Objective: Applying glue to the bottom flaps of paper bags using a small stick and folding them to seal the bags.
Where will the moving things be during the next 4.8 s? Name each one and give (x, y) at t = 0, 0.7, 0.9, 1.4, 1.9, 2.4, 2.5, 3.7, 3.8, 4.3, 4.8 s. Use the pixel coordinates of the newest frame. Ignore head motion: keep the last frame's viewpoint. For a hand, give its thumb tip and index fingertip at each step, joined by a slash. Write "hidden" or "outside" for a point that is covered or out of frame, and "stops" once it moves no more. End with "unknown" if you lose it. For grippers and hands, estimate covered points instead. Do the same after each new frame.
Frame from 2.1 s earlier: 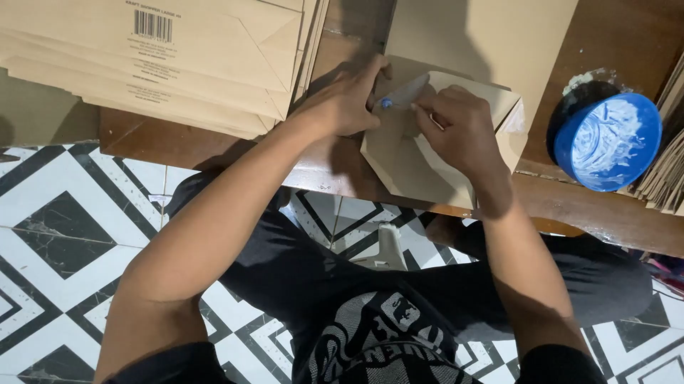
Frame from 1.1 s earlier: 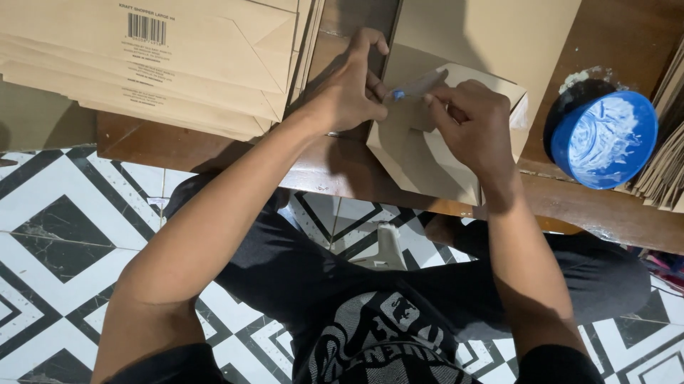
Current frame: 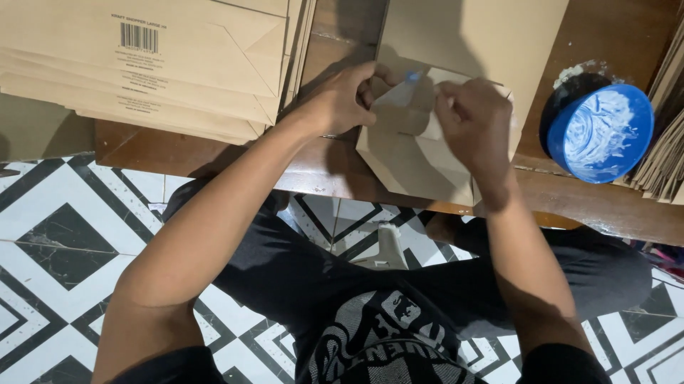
thin glue stick with blue tip: (431, 85) (424, 99) (419, 117) (604, 127) (587, 147) (555, 130) (517, 135) (495, 128) (495, 124) (502, 143) (509, 151)
left hand: (365, 122)/(392, 82) (361, 125)/(379, 93) (359, 124)/(377, 87) (355, 116)/(371, 83) (363, 116)/(372, 85) (396, 159)/(407, 136) (408, 178)/(420, 155) (419, 200)/(429, 180) (418, 199)/(431, 179) (410, 201)/(428, 179) (411, 200)/(431, 179)
right hand: (440, 95)/(434, 92) (432, 105)/(430, 103) (425, 128)/(423, 125) (624, 136)/(626, 124) (589, 155)/(594, 143) (566, 146)/(565, 151) (539, 143)/(538, 155) (505, 124)/(505, 141) (509, 122)/(506, 140) (513, 142)/(514, 156) (521, 149)/(522, 165)

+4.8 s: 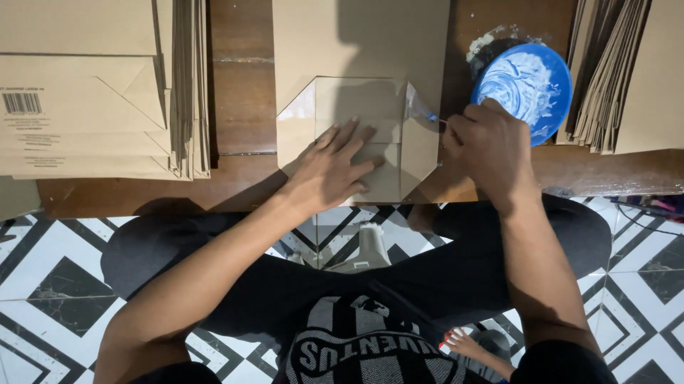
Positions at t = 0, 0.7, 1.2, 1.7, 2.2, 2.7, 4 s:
thin glue stick with blue tip: (444, 122) (427, 120) (485, 99) (506, 112) stops
left hand: (363, 187)/(378, 164) (364, 187)/(376, 163) (367, 188)/(379, 160) (340, 133)/(348, 120) (292, 141)/(291, 97) (289, 139)/(285, 110) (308, 156)/(316, 154)
right hand: (455, 117)/(461, 133) (435, 113)/(443, 127) (506, 107)/(503, 105) (509, 114)/(516, 106) (437, 130)/(444, 120) (416, 142)/(433, 96) (406, 155)/(396, 144)

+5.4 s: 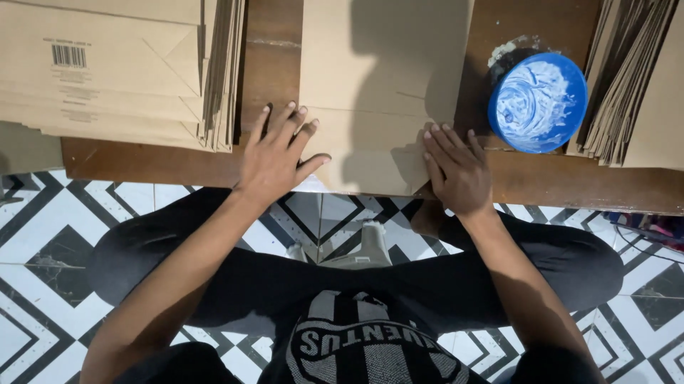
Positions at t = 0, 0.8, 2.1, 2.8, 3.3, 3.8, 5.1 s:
thin glue stick with blue tip: (519, 124) (519, 124) (519, 124) (513, 112) (509, 104) (510, 109) (503, 79)
blue plastic glue bowl: (538, 102) (538, 102) (538, 102) (538, 102) (538, 102) (541, 92) (470, 55)
brown paper bag: (382, 80) (381, 81) (379, 83) (379, 65) stops
left hand: (330, 154)/(317, 124) (327, 152)/(312, 118) (321, 156)/(329, 142) (326, 163)/(335, 140) (317, 103)/(323, 89) (342, 119)/(348, 106) (402, 95)/outside
right hand: (425, 151)/(424, 133) (425, 148)/(430, 127) (414, 158)/(413, 144) (435, 150)/(432, 142) (512, 119)/(503, 102) (514, 117)/(509, 108) (518, 93)/(523, 80)

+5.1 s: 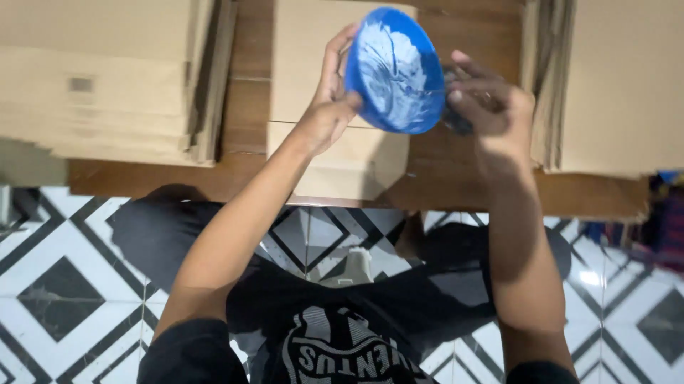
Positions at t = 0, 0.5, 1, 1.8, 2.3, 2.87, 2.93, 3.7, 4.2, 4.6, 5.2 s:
thin glue stick with blue tip: (438, 91) (385, 132) (351, 100) (318, 137) (327, 128) (328, 126) (325, 128) (319, 133) (314, 144) (311, 153) (306, 166)
blue plastic glue bowl: (394, 70) (261, 106) (274, 122) (283, 135) (272, 138) (251, 134) (253, 134) (254, 133) (283, 140) (294, 144) (305, 144)
left hand: (356, 113)/(353, 27) (226, 134)/(243, 1) (252, 104)/(281, 47) (273, 122)/(302, 73) (264, 124)/(285, 70) (240, 132)/(264, 65) (246, 134)/(266, 67) (229, 130)/(257, 63) (268, 133)/(289, 77) (271, 139)/(300, 83) (264, 134)/(300, 81)
right hand: (452, 101)/(454, 90) (397, 147)/(404, 135) (374, 104)/(369, 100) (339, 149)/(318, 137) (351, 134)/(340, 125) (345, 135)/(338, 129) (343, 136)/(336, 129) (338, 137)/(335, 131) (331, 148)/(317, 136) (323, 156)/(315, 152) (330, 169)/(305, 161)

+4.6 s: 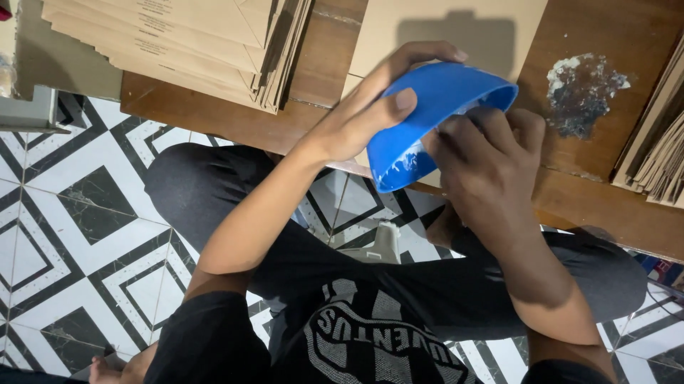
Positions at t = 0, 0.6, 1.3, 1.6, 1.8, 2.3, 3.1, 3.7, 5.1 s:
thin glue stick with blue tip: (420, 132) (409, 144) (460, 124) (433, 141) (427, 140) (559, 120) (550, 108) (447, 160) (439, 167)
blue plastic glue bowl: (438, 122) (450, 126) (458, 120) (460, 125) (473, 126) (515, 104) (569, 87) stops
left hand: (409, 109)/(450, 55) (404, 101)/(454, 53) (387, 78)/(447, 40) (399, 95)/(457, 51) (412, 95)/(468, 53) (492, 58)/(505, 50) (511, 43)/(513, 27) (395, 175)/(422, 136) (397, 178)/(423, 140)
right hand: (435, 140)/(430, 133) (435, 155)/(417, 140) (490, 128)/(471, 123) (447, 154)/(438, 143) (440, 156)/(435, 139) (563, 111)/(578, 113) (552, 116)/(566, 113) (454, 171)/(454, 161) (443, 169)/(444, 168)

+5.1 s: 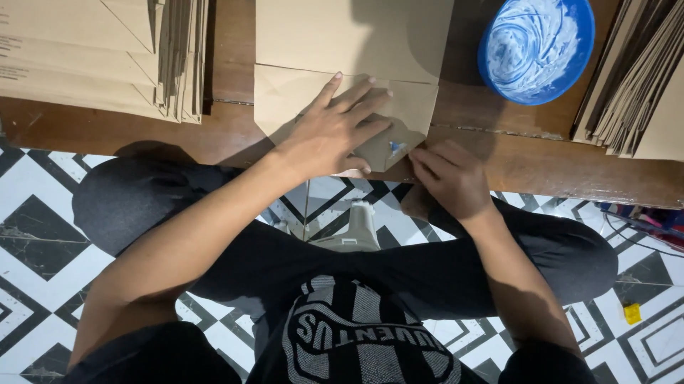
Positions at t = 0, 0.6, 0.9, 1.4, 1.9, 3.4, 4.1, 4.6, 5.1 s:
thin glue stick with blue tip: (407, 153) (409, 147) (404, 159) (424, 148) (419, 151) (419, 149) (409, 161) (407, 167) (402, 171)
right hand: (411, 154)/(412, 153) (414, 150)/(415, 149) (410, 164)/(413, 162) (426, 155)/(429, 152) (428, 152)/(430, 150) (424, 148)/(426, 148) (418, 162)/(415, 159) (410, 170)/(416, 177) (408, 174)/(408, 175)

